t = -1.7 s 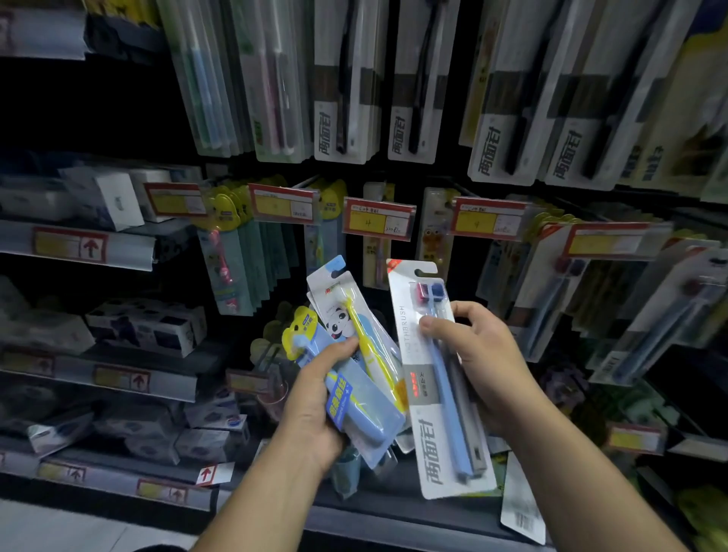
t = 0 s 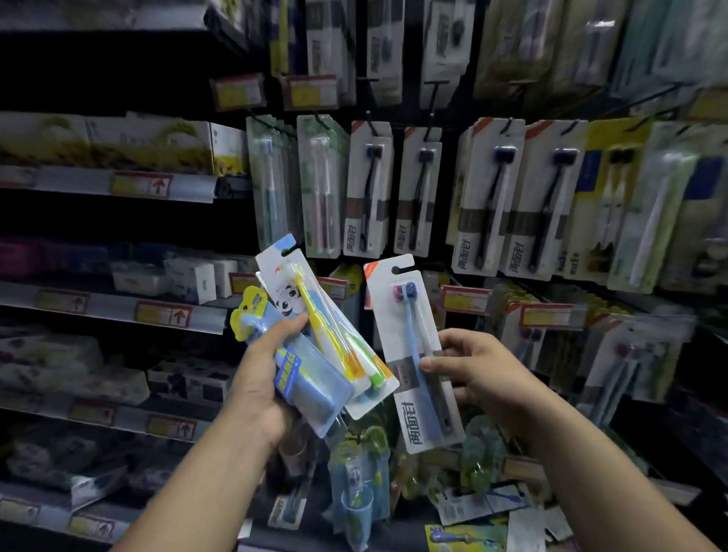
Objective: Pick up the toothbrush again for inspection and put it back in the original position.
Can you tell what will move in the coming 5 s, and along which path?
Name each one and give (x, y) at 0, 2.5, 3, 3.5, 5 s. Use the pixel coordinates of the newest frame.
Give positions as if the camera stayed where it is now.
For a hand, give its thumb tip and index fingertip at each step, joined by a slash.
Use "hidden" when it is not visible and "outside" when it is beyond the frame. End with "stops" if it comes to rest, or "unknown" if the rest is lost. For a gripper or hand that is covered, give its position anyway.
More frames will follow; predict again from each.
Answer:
white twin packs with blue toothbrushes: (414, 353) hidden (433, 216) hidden hidden

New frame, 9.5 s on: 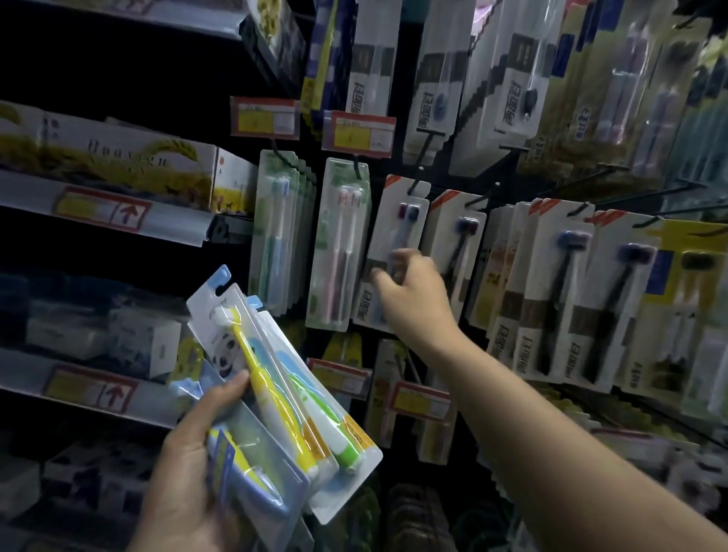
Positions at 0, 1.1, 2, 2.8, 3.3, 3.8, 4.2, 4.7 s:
yellow panda toothbrush pack: (264, 381) (309, 405) (371, 420) (420, 527) (481, 522) outside outside outside
green panda toothbrush pack: (322, 410) hidden (319, 441) outside outside outside outside outside
blue toothbrush packs with yellow tops: (237, 450) (280, 486) (281, 500) outside outside outside outside outside
left hand: (238, 373)/(251, 387) (309, 433)/(326, 414) (339, 471)/(336, 432) outside/(292, 506) outside/(392, 523) outside outside outside
right hand: (377, 265)/(387, 256) (299, 429)/(320, 396) (374, 427)/(378, 411) (433, 544)/(435, 538) (494, 532)/(497, 529) outside outside outside

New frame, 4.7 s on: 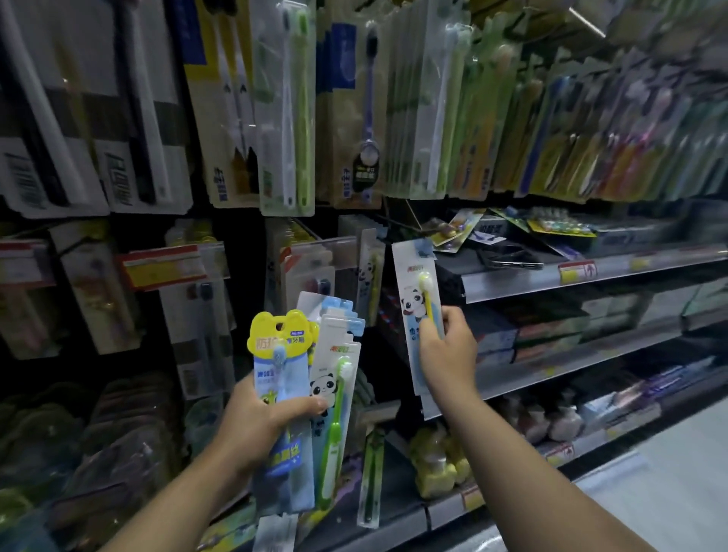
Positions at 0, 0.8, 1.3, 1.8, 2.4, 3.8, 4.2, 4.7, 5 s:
yellow panda toothbrush pack: (421, 316) hidden hidden hidden hidden hidden hidden (356, 441) (351, 442)
green panda toothbrush pack: (334, 410) (366, 379) (387, 371) (400, 344) (419, 321) (377, 281) stops
green panda toothbrush pack: hidden hidden hidden (366, 352) (362, 365) (319, 428) (277, 533) outside outside
blue toothbrush packs with yellow tops: (282, 410) (321, 382) (343, 385) (330, 379) (320, 384) (265, 446) outside outside outside
left hand: (326, 407)/(319, 377) (355, 378)/(353, 353) (376, 368)/(370, 343) (366, 364)/(356, 348) (356, 368)/(346, 352) (307, 441)/(300, 415) outside/(253, 516) outside outside
right hand: (428, 321)/(425, 326) (396, 287)/(396, 288) (382, 356)/(372, 337) (399, 325)/(392, 312) (419, 303)/(411, 290) (366, 403)/(371, 366) (364, 503)/(367, 471) (367, 508)/(363, 481) (362, 475)/(350, 447)

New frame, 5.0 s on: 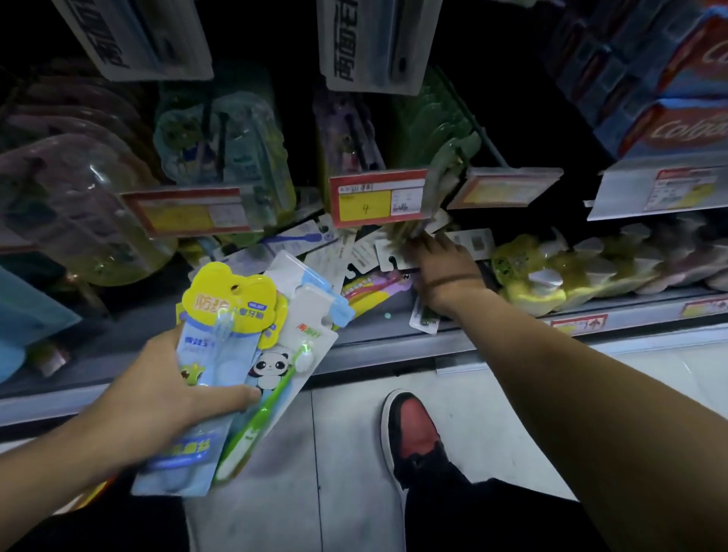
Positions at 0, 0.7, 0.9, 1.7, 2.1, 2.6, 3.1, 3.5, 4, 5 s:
yellow panda toothbrush pack: (419, 233) (410, 280) (475, 267) hidden hidden outside outside stops
green panda toothbrush pack: (281, 381) (248, 500) hidden hidden hidden hidden hidden hidden hidden outside
blue toothbrush packs with yellow tops: (207, 378) (193, 401) (179, 389) outside outside hidden outside outside outside outside
left hand: (259, 401)/(248, 359) (253, 446)/(253, 364) (271, 459)/(270, 328) outside unknown
right hand: (424, 275)/(413, 239) (407, 280)/(419, 259) (465, 233)/(472, 224) unknown

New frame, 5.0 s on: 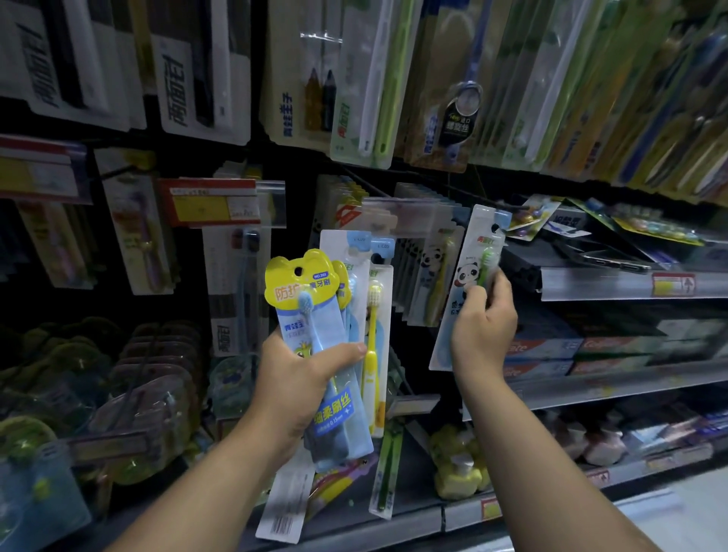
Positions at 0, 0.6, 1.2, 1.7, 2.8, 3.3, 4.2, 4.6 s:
green panda toothbrush pack: (471, 288) (443, 280) (443, 270) (443, 270) hidden hidden hidden hidden
yellow panda toothbrush pack: (374, 341) (377, 354) (377, 342) (465, 308) (451, 274) (451, 274) hidden hidden
blue panda toothbrush pack: (349, 285) (355, 297) (358, 288) (335, 292) (348, 302) (396, 326) (452, 290) (447, 290)
blue toothbrush packs with yellow tops: (318, 359) (317, 374) (323, 365) (310, 354) (311, 364) (341, 364) (316, 365) (237, 355)
left hand: (360, 350)/(351, 327) (369, 370)/(356, 336) (365, 356)/(360, 329) (351, 335)/(343, 325) (362, 355)/(348, 331) (388, 366)/(373, 333) (353, 358)/(345, 335) (273, 345)/(269, 323)
right hand: (480, 286)/(488, 261) (451, 273)/(474, 254) (378, 340)/(371, 339) (478, 301)/(469, 291) (444, 293)/(457, 283) (405, 323)/(395, 331) (476, 279)/(471, 284) (284, 337)/(293, 349)

